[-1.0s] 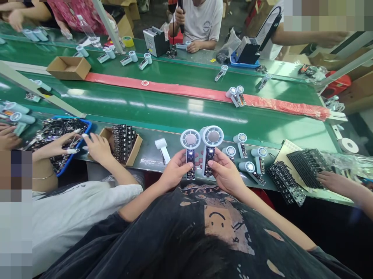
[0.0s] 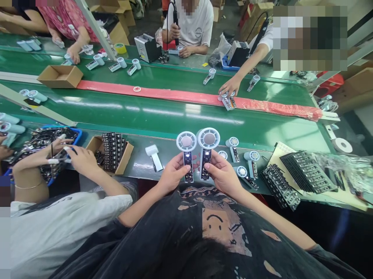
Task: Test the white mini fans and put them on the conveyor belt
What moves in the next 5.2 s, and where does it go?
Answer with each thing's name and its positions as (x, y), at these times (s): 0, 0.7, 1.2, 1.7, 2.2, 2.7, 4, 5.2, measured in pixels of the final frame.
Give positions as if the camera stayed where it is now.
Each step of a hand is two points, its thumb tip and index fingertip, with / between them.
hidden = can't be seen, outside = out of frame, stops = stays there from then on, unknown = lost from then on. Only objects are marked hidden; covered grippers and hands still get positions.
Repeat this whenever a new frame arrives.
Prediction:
white mini fan: (187, 153) (195, 150) (192, 154) (187, 157) (187, 158) (179, 151) (190, 152) (173, 143)
white mini fan: (207, 150) (216, 145) (212, 151) (206, 157) (206, 159) (197, 159) (199, 152) (199, 152)
white mini fan: (233, 147) (233, 147) (233, 147) (233, 147) (233, 147) (233, 147) (237, 145) (237, 133)
left hand: (192, 165)/(193, 155) (203, 161)/(200, 150) (199, 166)/(197, 154) (192, 170)/(193, 157) (192, 171)/(192, 158) (184, 162)/(182, 155) (193, 163)/(191, 156) (182, 155)/(178, 145)
right hand: (204, 165)/(203, 150) (214, 151)/(211, 148) (209, 155)/(208, 152) (203, 162)/(204, 156) (203, 163)/(205, 157) (192, 166)/(192, 162) (229, 151)/(230, 152) (231, 147)/(227, 139)

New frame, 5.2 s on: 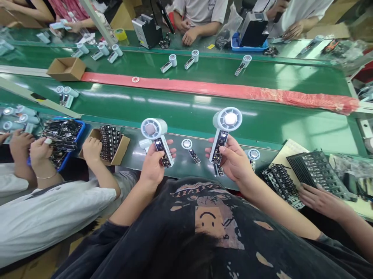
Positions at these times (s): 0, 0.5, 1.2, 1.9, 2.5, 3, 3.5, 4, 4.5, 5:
white mini fan: (158, 139) (159, 141) (155, 138) (171, 136) (194, 147) (203, 151) (205, 158) (202, 164) (194, 167) (178, 171)
white mini fan: (224, 132) (216, 132) (201, 142) (203, 153) (217, 152) (232, 150) (237, 160) (232, 167) (220, 171) (197, 178)
left hand: (166, 152)/(164, 141) (165, 154)/(165, 142) (157, 151)/(159, 140) (170, 152)/(175, 139) (196, 163)/(198, 149) (209, 168)/(207, 154) (214, 177)/(209, 159) (212, 183)/(207, 164) (200, 186)/(199, 167) (178, 191)/(184, 171)
right hand: (217, 146)/(217, 136) (209, 148)/(211, 138) (195, 156)/(201, 145) (194, 166)/(204, 155) (207, 164)/(212, 151) (222, 165)/(220, 149) (227, 175)/(223, 155) (221, 180)/(219, 160) (209, 184)/(210, 164) (188, 191)/(193, 171)

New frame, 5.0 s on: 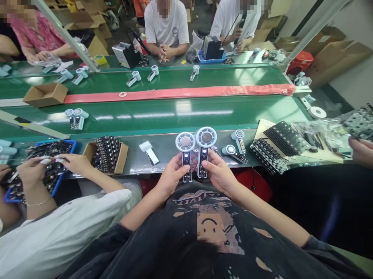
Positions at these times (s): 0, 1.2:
white mini fan: (186, 153) (172, 172)
white mini fan: (205, 148) (210, 167)
left hand: (191, 166)/(190, 155) (172, 177)/(171, 174)
right hand: (200, 163)/(199, 150) (213, 173)/(212, 168)

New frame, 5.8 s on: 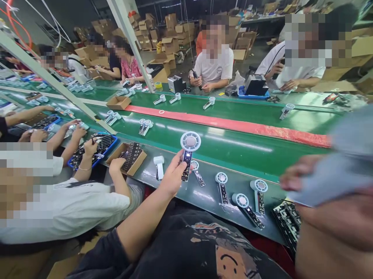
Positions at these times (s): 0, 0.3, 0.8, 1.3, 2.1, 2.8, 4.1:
white mini fan: (188, 152) (186, 150) (188, 142) (209, 138) (212, 142) (228, 122) (228, 121)
white mini fan: hidden (232, 154) (221, 147) (227, 146) (227, 150) (236, 126) (236, 125)
left hand: (186, 162)/(184, 149) (185, 161)/(182, 148) (188, 151)/(187, 143) (205, 147)/(208, 140) (213, 156)/(210, 148) (172, 157)/(171, 159) (180, 192)/(180, 190)

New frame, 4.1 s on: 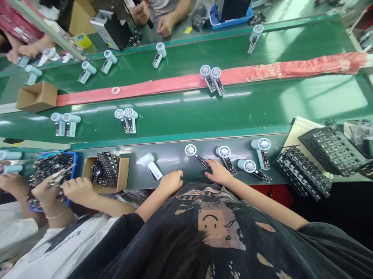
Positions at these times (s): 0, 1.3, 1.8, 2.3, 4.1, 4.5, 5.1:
white mini fan: (195, 154) (200, 154) (210, 154) (208, 156) hidden (182, 152) outside
pair of white mini fans: (126, 119) (139, 120) (177, 148) (183, 150) hidden hidden hidden
white mini fan: (150, 165) (150, 165) (150, 165) (156, 177) hidden (166, 160) (157, 244)
left hand: (184, 180)/(184, 179) (146, 132)/(142, 131) (180, 161)/(178, 154) (160, 185)/(152, 181) unknown
right hand: (206, 172)/(204, 160) (201, 167)/(201, 162) (208, 170)/(213, 159) (213, 170)/(212, 161) unknown

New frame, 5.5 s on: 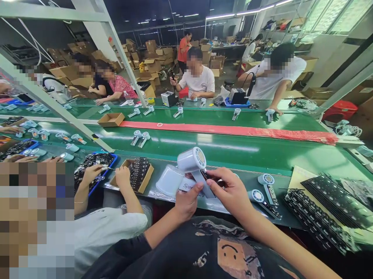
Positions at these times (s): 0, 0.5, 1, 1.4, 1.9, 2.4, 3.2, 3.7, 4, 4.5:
white mini fan: (195, 167) (208, 163) (210, 153) (206, 150) (203, 149) (206, 149) (232, 152) (247, 155) (245, 153) (238, 153)
white mini fan: (174, 182) (192, 163) (182, 152) (185, 151) (184, 152) (186, 152) (212, 153) (228, 155) (228, 155) (222, 156)
left hand: (202, 182)/(191, 170) (209, 175)/(204, 168) (188, 165)/(190, 157) (190, 165)/(191, 155) (190, 165)/(192, 157) (192, 164)/(195, 157) (216, 164)/(216, 158) (235, 163)/(230, 161) (236, 164)/(229, 159) (231, 168)/(223, 162)
right hand: (207, 179)/(203, 174) (202, 169)/(200, 163) (206, 163)/(206, 154) (200, 162)/(204, 150) (197, 161)/(201, 149) (200, 161)/(205, 148) (229, 162)/(228, 151) (245, 161)/(242, 154) (246, 160)/(241, 153) (243, 165)/(235, 151)

